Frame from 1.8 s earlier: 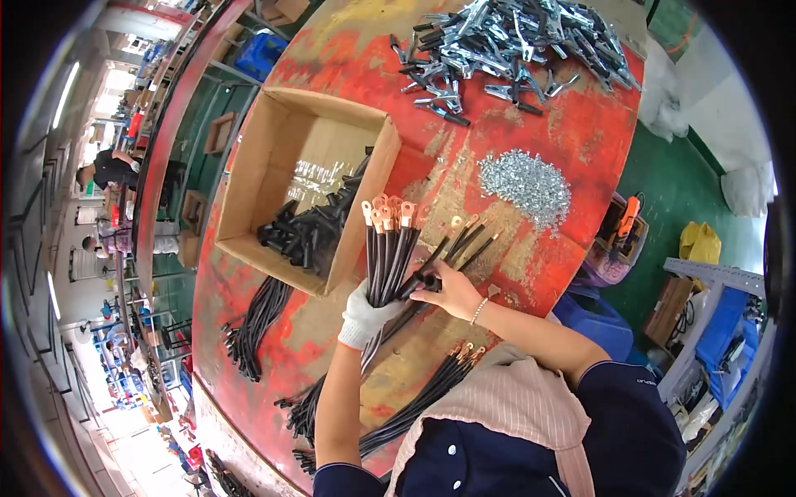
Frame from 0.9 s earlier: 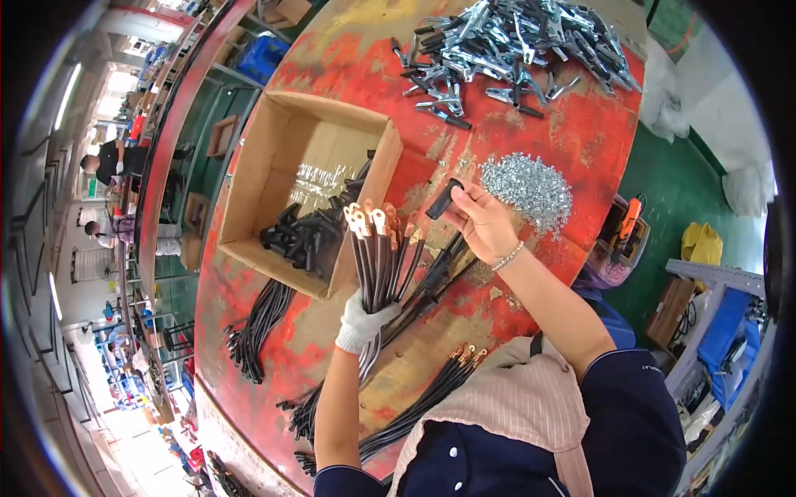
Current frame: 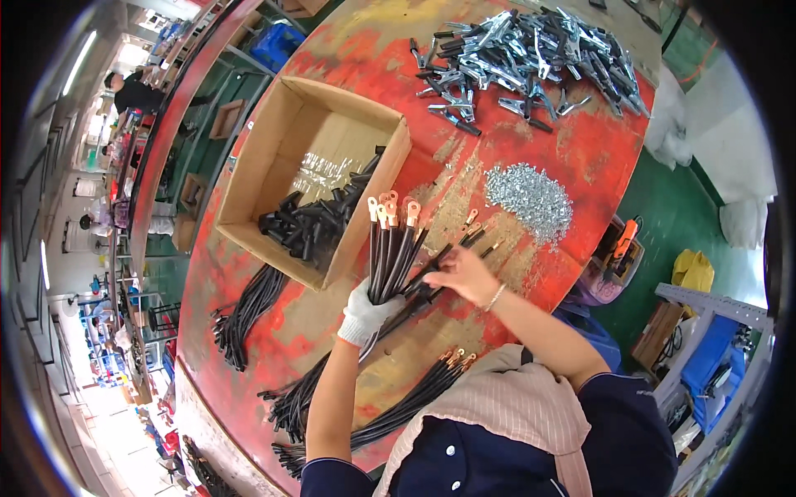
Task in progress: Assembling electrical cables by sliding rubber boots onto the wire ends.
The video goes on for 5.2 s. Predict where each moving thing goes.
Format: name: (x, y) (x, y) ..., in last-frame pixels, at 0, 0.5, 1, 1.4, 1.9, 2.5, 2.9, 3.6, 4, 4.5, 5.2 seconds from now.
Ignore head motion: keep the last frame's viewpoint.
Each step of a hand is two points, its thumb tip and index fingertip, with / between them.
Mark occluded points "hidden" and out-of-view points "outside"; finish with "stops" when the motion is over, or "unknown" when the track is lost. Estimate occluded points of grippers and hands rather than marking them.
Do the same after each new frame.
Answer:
bundle of black cables with copper lugs: (382, 283) (379, 319) (378, 314) stops
handful of black rubber boots: hidden hidden hidden (361, 134) (368, 169) (357, 165) (347, 182) (340, 177) (345, 180) (326, 172) (348, 195)
left hand: (402, 296)/(394, 285) (426, 276)/(413, 261) (421, 272)/(407, 255) (418, 268)/(402, 250) (412, 265)/(402, 252) stops
right hand: (430, 277)/(431, 258) (452, 298)/(450, 295) (393, 146)/(384, 141) (366, 145)/(361, 135) (376, 160)/(369, 171) (356, 178)/(360, 173) (345, 200)/(359, 191) (345, 194)/(349, 184) (348, 195)/(348, 182) (324, 190)/(326, 183) (353, 205)/(346, 193)

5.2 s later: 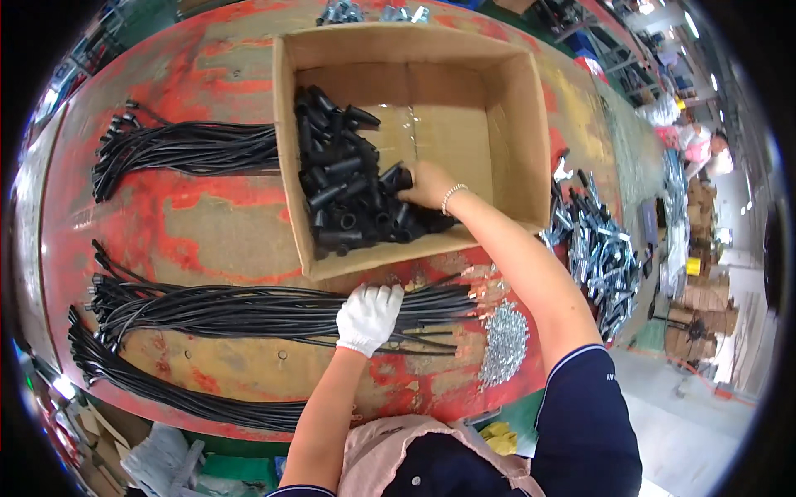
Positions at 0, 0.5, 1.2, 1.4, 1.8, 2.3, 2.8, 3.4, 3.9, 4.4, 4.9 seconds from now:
bundle of black cables with copper lugs: (311, 313) (309, 315) (357, 320) (355, 327) (361, 340) (359, 328) (352, 311) (361, 326) (362, 323) (361, 328) (350, 301)
handful of black rubber boots: (400, 180) (544, 325) (512, 384) (529, 364) (534, 358) (466, 352) (522, 352) (542, 358) (503, 373) (482, 370) (413, 338)
left hand: (391, 303)/(395, 290) (388, 306)/(388, 285) (365, 359)/(363, 331) (362, 366)/(360, 337) (363, 381)/(364, 352) (370, 361)/(369, 335) (365, 347)/(363, 319) (372, 359)/(368, 324) (373, 349)/(368, 323) (375, 354)/(370, 326) (367, 330)/(365, 308)
right hand: (396, 195)/(398, 175) (521, 329)/(523, 308) (494, 386)/(504, 371) (523, 356)/(524, 339) (525, 356)/(526, 333) (444, 359)/(446, 345) (512, 340)/(522, 328) (524, 341)/(550, 331) (483, 360)/(512, 332) (453, 366)/(472, 347) (393, 339)/(398, 322)

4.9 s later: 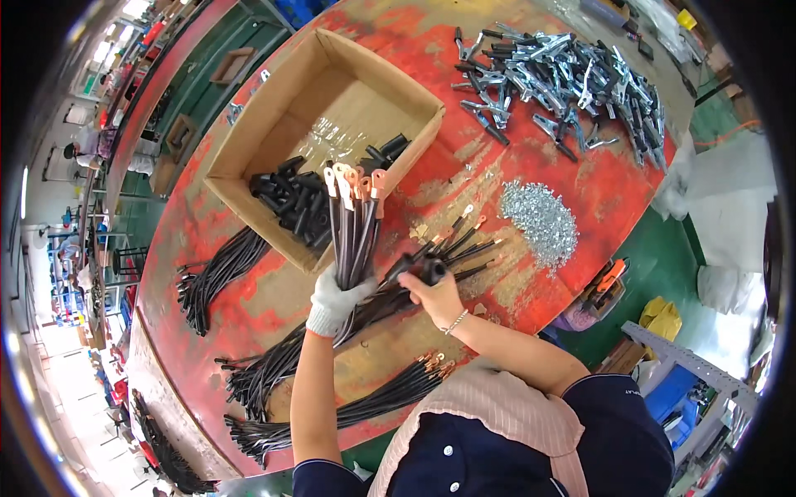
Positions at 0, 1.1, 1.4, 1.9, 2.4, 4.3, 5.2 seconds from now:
bundle of black cables with copper lugs: (347, 271) (359, 282) (362, 285) (365, 285) (368, 288) (366, 292) (369, 283)
handful of black rubber boots: (424, 270) (482, 192) (482, 197) (468, 197) (491, 205) (438, 265) (484, 205)
left hand: (371, 283)/(365, 270) (383, 303)/(377, 282) (387, 301)/(378, 281) (386, 301)/(376, 284) (389, 301)/(379, 281) (386, 307)/(376, 285) (392, 301)/(382, 283)
right hand: (401, 279)/(407, 265) (452, 199)/(464, 178) (449, 201)/(461, 181) (448, 205)/(453, 191) (480, 190)/(466, 182) (419, 278)/(418, 262) (480, 197)/(474, 180)

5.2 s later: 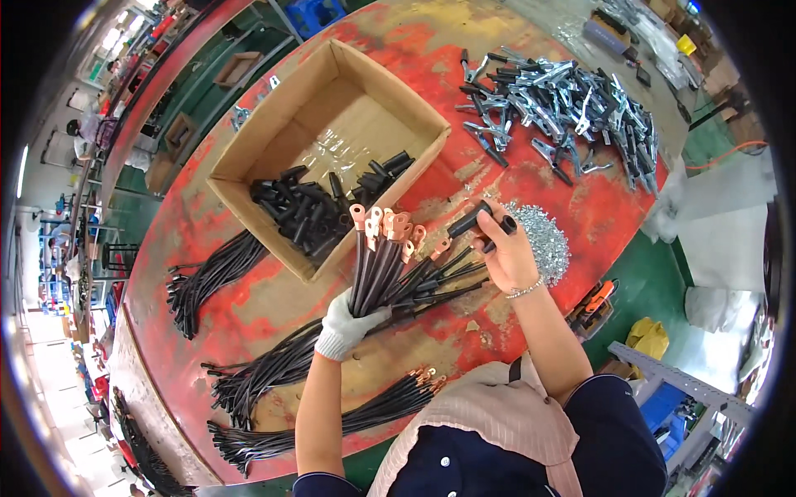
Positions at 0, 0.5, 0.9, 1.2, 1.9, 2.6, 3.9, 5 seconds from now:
bundle of black cables with copper lugs: (366, 296) (369, 295) (341, 283) (345, 288) (359, 294) (351, 324) (359, 315) (358, 314)
handful of black rubber boots: (484, 224) (450, 274) (426, 297) (451, 240) (457, 203) hidden hidden hidden
left hand: (388, 314)/(379, 296) (390, 312)/(382, 295) (362, 295)/(359, 288) (373, 301)/(368, 291) (385, 310)/(377, 298) (403, 285)/(389, 270) (409, 287)/(409, 274) (406, 285)/(406, 272)
right hand: (481, 215)/(475, 200) (427, 291)/(424, 271) (416, 314)/(420, 293) (448, 250)/(442, 230) (470, 202)/(465, 180) (417, 340)/(426, 326) (421, 178)/(411, 164) (412, 160)/(388, 164)

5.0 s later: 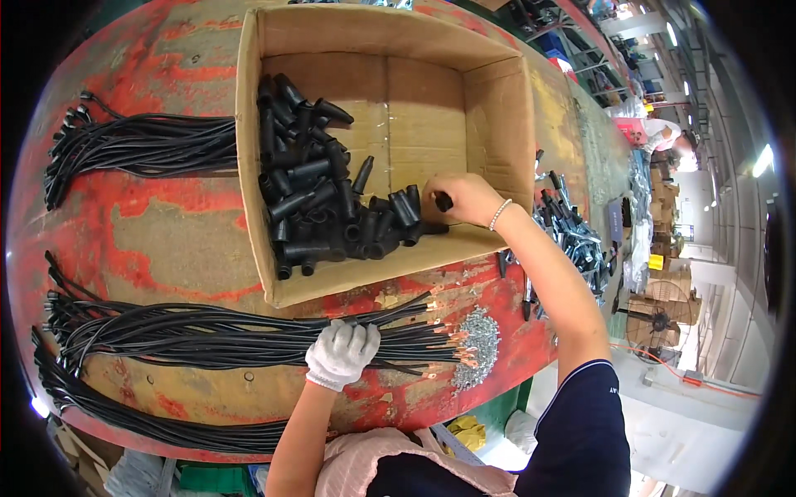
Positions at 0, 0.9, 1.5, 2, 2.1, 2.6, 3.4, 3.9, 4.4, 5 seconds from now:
bundle of black cables with copper lugs: (284, 338) (283, 338) (283, 338) (283, 337) (283, 338) (282, 342) (329, 347) (327, 368) (329, 375) (318, 339)
handful of black rubber boots: (443, 201) (433, 216) (447, 200) (443, 199) (445, 201) (432, 194) (495, 394) (493, 385) (507, 398) (380, 340)
left hand: (359, 336)/(373, 328) (363, 343)/(370, 328) (365, 341)/(372, 329) (365, 345)/(371, 327) (365, 344)/(371, 327) (363, 339)/(370, 324) (348, 378)/(340, 361) (347, 391)/(346, 368) (353, 394)/(346, 364) (341, 357)/(336, 336)
right hand: (448, 212)/(422, 193) (433, 234)/(428, 211) (450, 214)/(433, 194) (434, 218)/(436, 195) (435, 218)/(439, 197) (429, 195)/(420, 183) (507, 387)/(508, 372) (512, 374)/(507, 369) (514, 389)/(518, 373) (364, 356)/(372, 329)

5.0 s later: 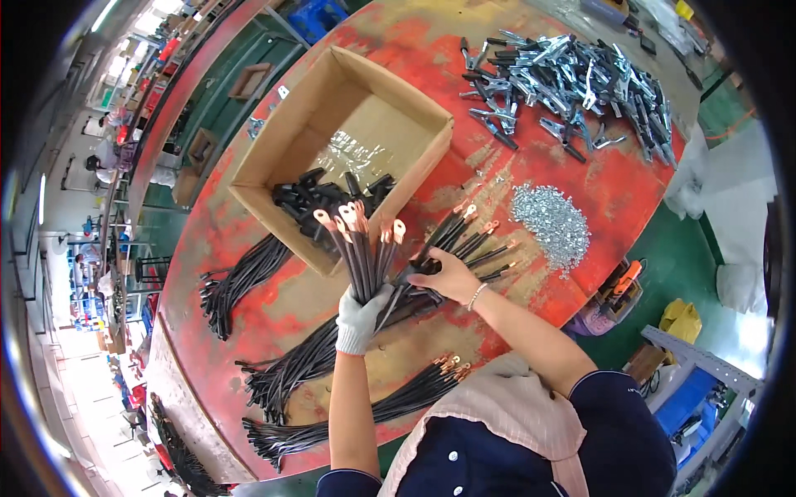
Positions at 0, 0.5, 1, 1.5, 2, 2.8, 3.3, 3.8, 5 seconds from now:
bundle of black cables with copper lugs: (364, 286) (368, 288) (384, 291) (365, 279) (372, 285) (379, 291) (380, 280) (374, 282) (375, 275)
handful of black rubber boots: (424, 266) (486, 221) (492, 217) (421, 288) (460, 238) (473, 209) (428, 279) (478, 231) (422, 284)
left hand: (386, 289)/(381, 279) (391, 293)/(384, 284) (402, 299)/(391, 294) (387, 282)/(376, 277) (392, 299)/(387, 289) (394, 311)/(392, 298) (396, 289)/(392, 280) (393, 290)/(387, 286) (392, 285)/(384, 277)
right hand: (410, 282)/(419, 262) (479, 212)/(476, 191) (484, 208)/(497, 193) (411, 301)/(417, 281) (453, 229)/(444, 208) (467, 209)/(458, 180) (416, 300)/(417, 279) (471, 222)/(461, 205) (413, 305)/(417, 289)

